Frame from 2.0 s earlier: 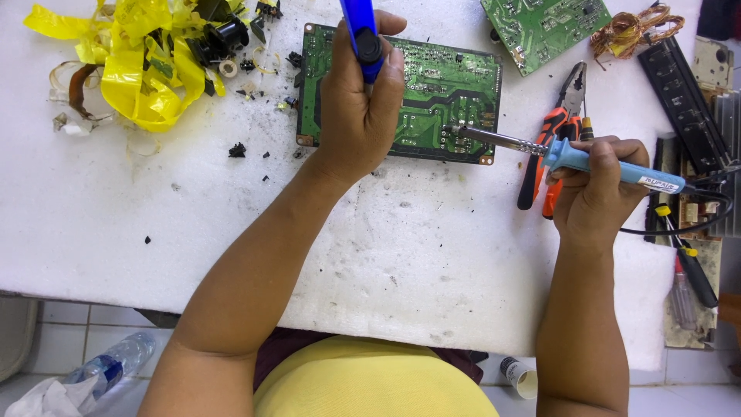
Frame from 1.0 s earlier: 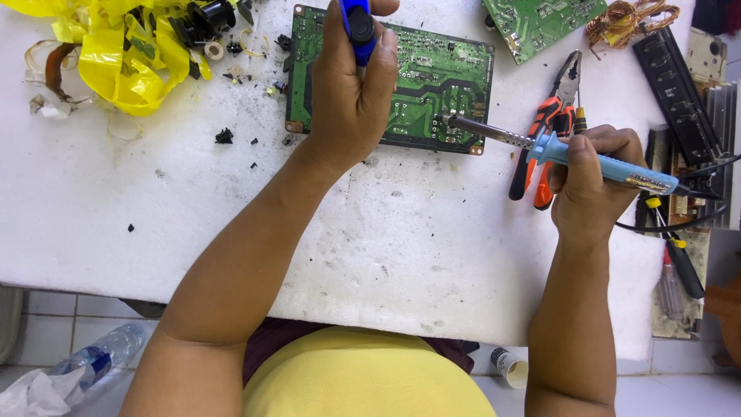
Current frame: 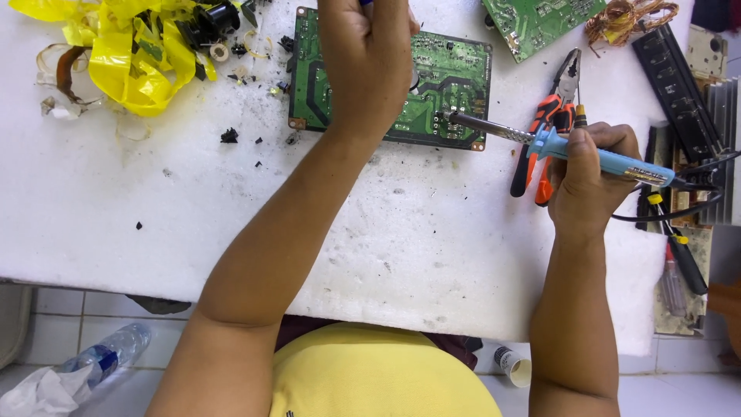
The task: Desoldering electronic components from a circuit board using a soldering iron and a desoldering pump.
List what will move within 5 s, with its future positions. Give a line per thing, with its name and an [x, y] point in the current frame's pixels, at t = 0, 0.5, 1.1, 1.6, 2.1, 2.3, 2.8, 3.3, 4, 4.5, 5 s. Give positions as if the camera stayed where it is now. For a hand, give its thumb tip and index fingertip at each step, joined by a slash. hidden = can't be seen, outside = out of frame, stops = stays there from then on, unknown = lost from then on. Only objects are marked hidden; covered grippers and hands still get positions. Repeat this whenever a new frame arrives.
light blue soldering iron: [555, 146] [555, 152] [554, 151] [554, 150] [556, 149] [565, 142] [599, 135] [597, 134] [602, 132] [611, 127] [606, 127]
blue and silver desoldering pump: [370, 5] [405, 18] [412, 20] [415, 21] [416, 24] [428, 26] [390, 15] [341, 38] [337, 34] [344, 84] [321, 75]
left hand: outside/[402, 10] [434, 6]/outside [442, 13]/[434, 1] [446, 17]/[437, 10] [446, 21]/[437, 14] [457, 28]/outside outside/[419, 14] outside/[353, 9] outside [398, 159]/[393, 52] [382, 147]/[363, 38]
right hand: [578, 130]/[587, 145] [572, 138]/[586, 154] [573, 139]/[587, 154] [576, 136]/[587, 153] [578, 135]/[586, 156] [596, 125]/[599, 151] [645, 126]/[637, 150] [641, 125]/[631, 147] [648, 124]/[635, 141] [659, 124]/[639, 137] [652, 121]/[636, 135]

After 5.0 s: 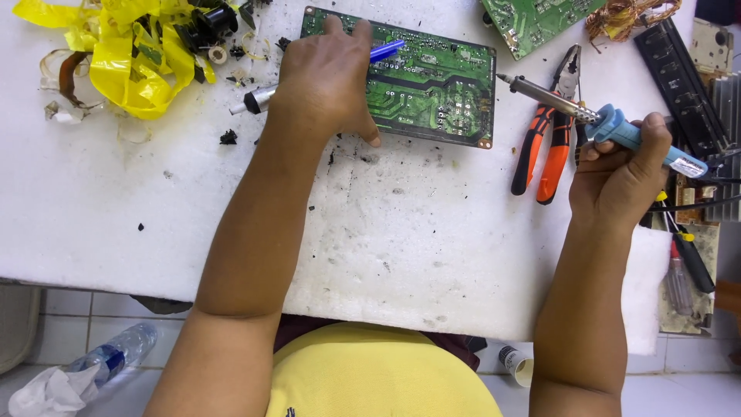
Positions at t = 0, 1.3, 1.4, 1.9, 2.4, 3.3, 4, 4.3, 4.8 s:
light blue soldering iron: [607, 124] [559, 138] [558, 138] [559, 139] [559, 140] [554, 142] [551, 147] stops
blue and silver desoldering pump: [318, 76] [338, 83] stops
left hand: [380, 147]/[360, 38] [394, 148]/[377, 19] [394, 147]/[377, 18] [395, 147]/[378, 20] [395, 146]/[377, 20] [395, 146]/[376, 24] stops
right hand: [653, 117]/[637, 131] [595, 122]/[591, 142] [595, 122]/[590, 141] [594, 123]/[592, 142] [595, 126]/[595, 141] [589, 126]/[588, 145] [580, 134]/[585, 151] [575, 136]/[585, 154] [567, 143]/[578, 156]

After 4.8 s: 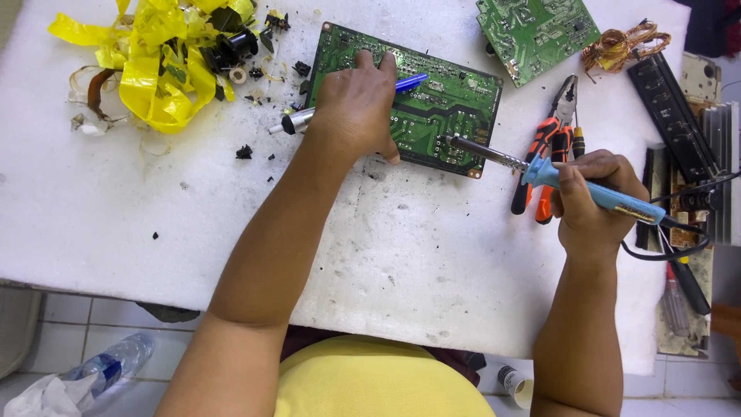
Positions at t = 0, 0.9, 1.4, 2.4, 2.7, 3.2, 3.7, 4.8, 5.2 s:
light blue soldering iron: [546, 174] [561, 169] [557, 169] [533, 188] [540, 181] [553, 169] [551, 173] [559, 158] [565, 157]
right hand: [566, 167]/[576, 179] [586, 158]/[592, 176] [582, 157]/[589, 174] [551, 178]/[561, 196] [562, 168]/[571, 194] [584, 159]/[589, 176] [575, 161]/[584, 175] [572, 157]/[577, 153] [589, 150]/[588, 160]

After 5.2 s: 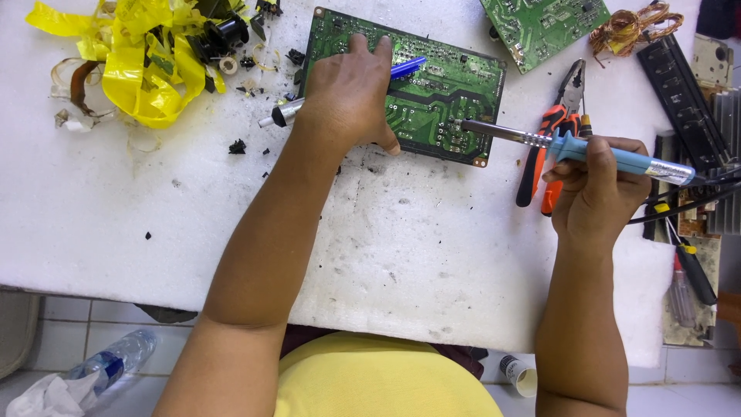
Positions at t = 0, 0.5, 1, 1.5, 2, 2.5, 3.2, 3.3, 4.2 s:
light blue soldering iron: [572, 147] [567, 151] [561, 158] [550, 169] [540, 175] [546, 170] [550, 167] [551, 166] [613, 140]
blue and silver desoldering pump: [343, 91] [343, 91] [343, 92] [344, 92] [344, 92] [383, 52] [410, 31] [412, 33] [445, 40]
left hand: [400, 155]/[382, 35] [401, 155]/[383, 36] [399, 155]/[382, 40] [401, 155]/[381, 39] [402, 154]/[381, 37] [426, 76]/[408, 38] [434, 16]/outside [438, 16]/outside [473, 38]/[478, 9]
right hand: [597, 140]/[596, 150] [590, 139]/[593, 153] [577, 151]/[586, 159] [558, 166]/[573, 168] [545, 173]/[562, 172] [553, 165]/[565, 168] [558, 164]/[570, 167] [562, 161]/[574, 166] [650, 142]/[652, 158]

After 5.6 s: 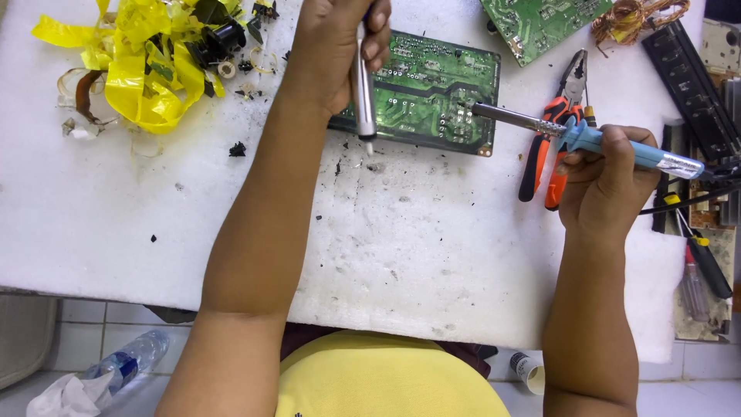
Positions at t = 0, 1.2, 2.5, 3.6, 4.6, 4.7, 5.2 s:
light blue soldering iron: [580, 137] [576, 135] [567, 138] [568, 140] [566, 140] [565, 142] [560, 147]
blue and silver desoldering pump: [360, 64] [369, 65] [376, 25] [376, 23] [376, 25] [376, 25] [380, 30]
left hand: outside/[373, 12] outside/[389, 14] outside/[409, 22] outside/[412, 11] outside/[413, 11] outside/[410, 15] outside
right hand: [610, 128]/[613, 142] [605, 129]/[603, 135] [590, 132]/[594, 134] [592, 132]/[593, 137] [588, 133]/[590, 135] [586, 136]/[590, 139] [575, 150]/[587, 145]

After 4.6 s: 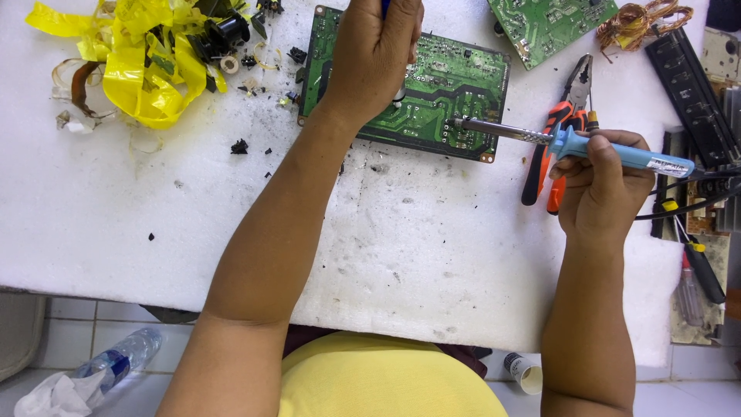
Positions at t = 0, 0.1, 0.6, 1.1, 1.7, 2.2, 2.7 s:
light blue soldering iron: [572, 145] [571, 146] [566, 152] [564, 155] [564, 156] [620, 135] [581, 143]
blue and silver desoldering pump: [388, 23] [388, 23] [391, 28] [417, 36] [424, 37] [461, 45] [358, 55]
left hand: outside/[426, 9] outside/[423, 14] outside [439, 12]/outside [447, 21]/[442, 2] [490, 50]/[489, 44] outside/[353, 24]
right hand: [594, 138]/[596, 140] [592, 141]/[596, 144] [581, 155]/[594, 150] [576, 157]/[589, 156] [576, 158]/[588, 156] [656, 136]/[660, 144] [607, 138]/[607, 141]

